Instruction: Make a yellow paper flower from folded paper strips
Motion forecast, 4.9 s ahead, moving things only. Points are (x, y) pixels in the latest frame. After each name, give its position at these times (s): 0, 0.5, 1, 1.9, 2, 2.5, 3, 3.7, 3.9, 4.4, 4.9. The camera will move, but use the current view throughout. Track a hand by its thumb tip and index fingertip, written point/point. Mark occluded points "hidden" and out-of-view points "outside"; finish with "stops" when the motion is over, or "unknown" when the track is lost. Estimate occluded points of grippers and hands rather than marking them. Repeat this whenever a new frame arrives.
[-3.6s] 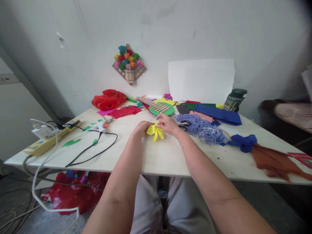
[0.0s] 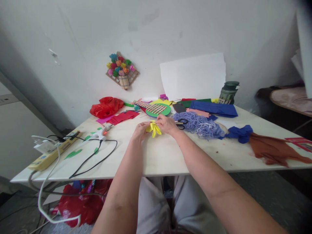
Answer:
left hand: (151, 123)/(151, 123) (150, 123)/(151, 122) (153, 125)/(152, 121) (153, 125)/(152, 122) (153, 124)/(152, 122) (151, 123)/(150, 122) (147, 121)/(146, 120) (152, 123)/(150, 119) (150, 120)/(150, 118) (154, 124)/(153, 122) (153, 123)/(152, 121)
right hand: (157, 123)/(155, 123) (156, 123)/(155, 125) (157, 123)/(155, 123) (157, 123)/(155, 123) (157, 122)/(156, 123) (157, 122)/(156, 122) (160, 121)/(159, 119) (161, 120)/(162, 124) stops

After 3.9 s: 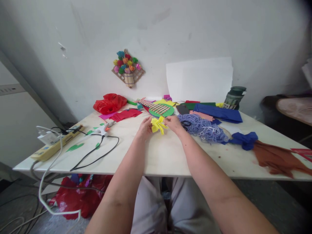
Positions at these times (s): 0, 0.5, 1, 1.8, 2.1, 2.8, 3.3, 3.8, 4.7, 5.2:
left hand: (153, 119)/(153, 118) (157, 123)/(156, 122) (156, 123)/(155, 120) (157, 123)/(156, 120) (157, 123)/(156, 120) (159, 123)/(159, 121) (159, 124)/(158, 121) (157, 125)/(156, 119) stops

